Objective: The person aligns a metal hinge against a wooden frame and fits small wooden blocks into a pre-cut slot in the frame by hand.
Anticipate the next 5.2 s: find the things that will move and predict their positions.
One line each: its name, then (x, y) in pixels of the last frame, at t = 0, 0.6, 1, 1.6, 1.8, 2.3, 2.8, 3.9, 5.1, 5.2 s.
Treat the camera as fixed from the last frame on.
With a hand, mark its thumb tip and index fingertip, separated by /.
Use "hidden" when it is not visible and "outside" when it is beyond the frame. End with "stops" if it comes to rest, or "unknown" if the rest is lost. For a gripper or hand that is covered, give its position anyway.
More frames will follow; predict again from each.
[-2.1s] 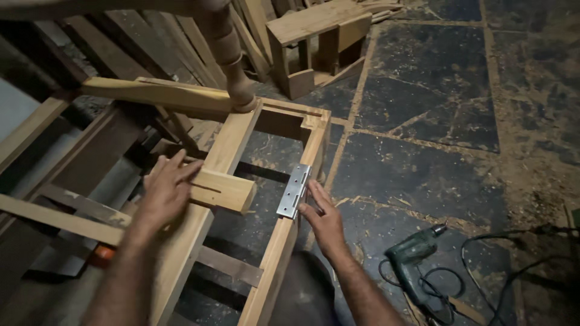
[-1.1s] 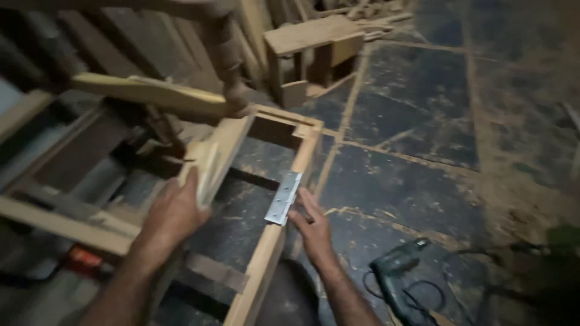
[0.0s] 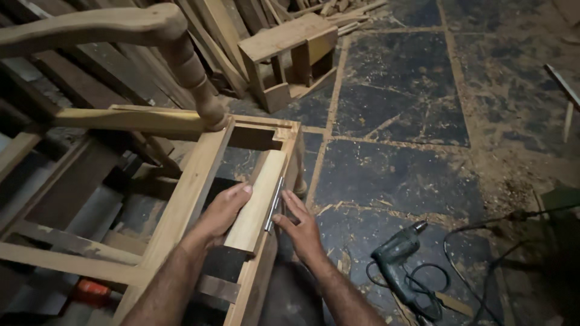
left hand: (250, 190)/(261, 191) (263, 200)/(262, 187) (263, 202)/(267, 195) (262, 200)/(272, 202) (263, 200)/(273, 201) (263, 199)/(273, 199) (264, 199)/(273, 199) (260, 198)/(269, 199) (265, 198)/(271, 196) (265, 197)/(271, 195)

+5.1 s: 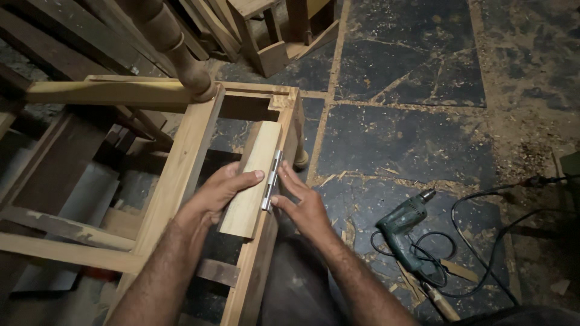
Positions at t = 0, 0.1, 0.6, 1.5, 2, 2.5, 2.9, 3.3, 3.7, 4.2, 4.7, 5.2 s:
small wooden block with recess: (251, 179) (252, 179) (250, 179) (252, 178) (250, 180) (252, 180) (257, 176) (267, 173) (270, 171) (273, 165) (267, 172) (265, 180)
left hand: (260, 174)/(268, 171) (260, 173)/(268, 170) (258, 174)/(266, 174) (260, 171)/(263, 160) (257, 172)/(263, 162) (262, 173)/(262, 157) (270, 172)/(256, 154) (280, 173)/(252, 151) (281, 172)/(248, 142) (284, 167)/(258, 148) (281, 156)/(271, 165) (249, 183)/(260, 182)
right hand: (272, 202)/(280, 168) (272, 202)/(279, 168) (273, 201)/(280, 168) (274, 200)/(281, 167) (272, 203)/(279, 169) (276, 199)/(278, 170) (281, 193)/(279, 170) (273, 194)/(280, 168) (271, 195)/(283, 155) (262, 209)/(285, 161) (266, 191)/(273, 160) (268, 188)/(266, 164)

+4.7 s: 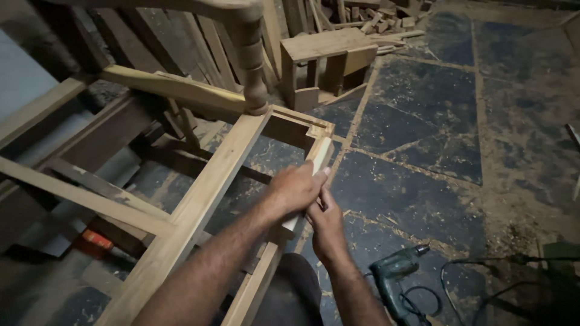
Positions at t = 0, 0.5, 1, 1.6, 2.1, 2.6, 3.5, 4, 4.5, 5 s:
silver metal hinge: hidden hidden hidden (279, 181) (298, 190) (307, 200) (311, 192) (310, 192) (309, 192) (315, 193)
small wooden block with recess: (308, 184) (306, 189) (288, 189) (300, 198) (315, 209) (321, 211) (320, 202) stops
left hand: (325, 172)/(311, 179) (295, 186)/(300, 190) (272, 205)/(285, 194) (278, 215)/(286, 193) (287, 230)/(290, 200) (286, 215)/(288, 180) (275, 205)/(285, 194) (276, 207)/(286, 193) (276, 217)/(291, 193) (275, 211)/(287, 198)
right hand: (306, 197)/(312, 177) (308, 196)/(307, 178) (303, 190)/(291, 180) (304, 206)/(297, 192) (314, 203)/(307, 197) (315, 202)/(311, 202) (314, 191)/(311, 197) (312, 191)/(310, 193) (311, 191)/(308, 193) (317, 193)/(311, 195)

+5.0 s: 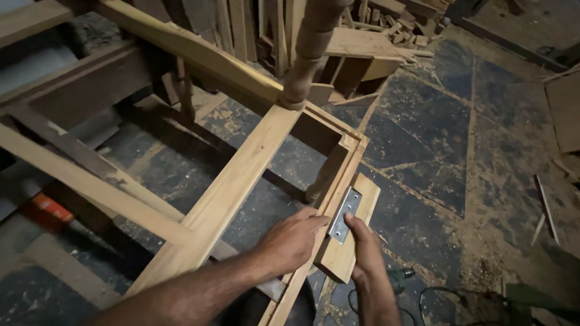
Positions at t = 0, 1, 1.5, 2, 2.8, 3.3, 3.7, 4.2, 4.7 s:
silver metal hinge: (345, 215) (349, 219) (345, 240) (333, 239) (344, 229) (342, 230) (339, 229) (335, 229) (333, 228)
small wooden block with recess: (350, 228) (357, 231) (354, 249) (352, 251) (359, 244) (355, 244) (353, 244) (349, 244) (346, 244)
left hand: (313, 231)/(326, 218) (328, 226)/(332, 202) (348, 250)/(338, 232) (336, 244)/(327, 232) (340, 242)/(334, 212) (333, 232)/(329, 209) (334, 239)/(335, 237) (333, 239)/(335, 238) (329, 239)/(328, 237)
right hand: (350, 216)/(339, 215) (353, 223)/(349, 221) (351, 243)/(344, 232) (345, 244)/(343, 231) (352, 240)/(351, 226) (349, 238)/(351, 226) (350, 240)/(344, 226) (345, 237)/(342, 225) (343, 236)/(338, 228)

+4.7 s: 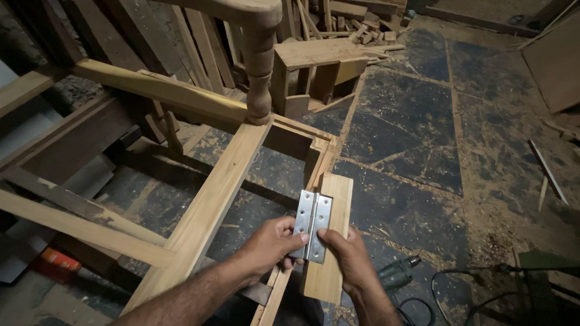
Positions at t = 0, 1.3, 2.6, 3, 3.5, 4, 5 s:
silver metal hinge: (311, 226) (298, 218) (324, 210) (323, 211) (314, 211) (317, 210) (318, 205)
small wooden block with recess: (329, 238) (327, 269) (346, 277) stops
left hand: (306, 237)/(308, 235) (295, 223)/(297, 224) (323, 239)/(326, 214) (318, 237)/(323, 215) (300, 218)/(304, 195) (266, 219)/(256, 193) (319, 222)/(307, 224)
right hand: (322, 232)/(319, 225) (322, 265)/(322, 266) (315, 223)/(319, 208) (312, 236)/(321, 208) (306, 241)/(319, 207) stops

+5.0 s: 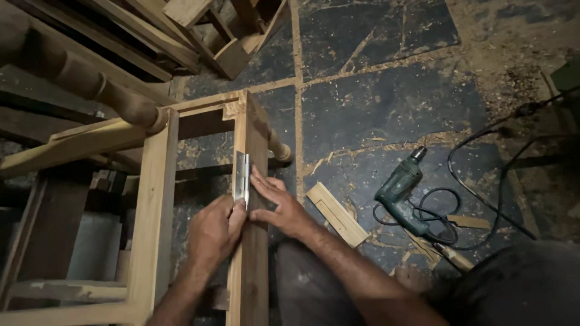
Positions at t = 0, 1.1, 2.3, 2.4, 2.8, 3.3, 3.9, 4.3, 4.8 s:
silver metal hinge: (241, 181) (242, 181) (241, 179) (240, 179) (241, 181) (245, 176) (252, 184) stops
left hand: (242, 202)/(235, 209) (236, 198)/(238, 204) (245, 201)/(242, 205) (244, 202)/(240, 203) (246, 208)/(233, 195) (244, 222)/(240, 190) (244, 218)/(238, 192) stops
right hand: (250, 219)/(251, 174) (251, 217)/(250, 173) (252, 215)/(249, 172) (251, 215)/(249, 171) (259, 205)/(248, 174) (256, 192)/(250, 177) (261, 184)/(250, 177) stops

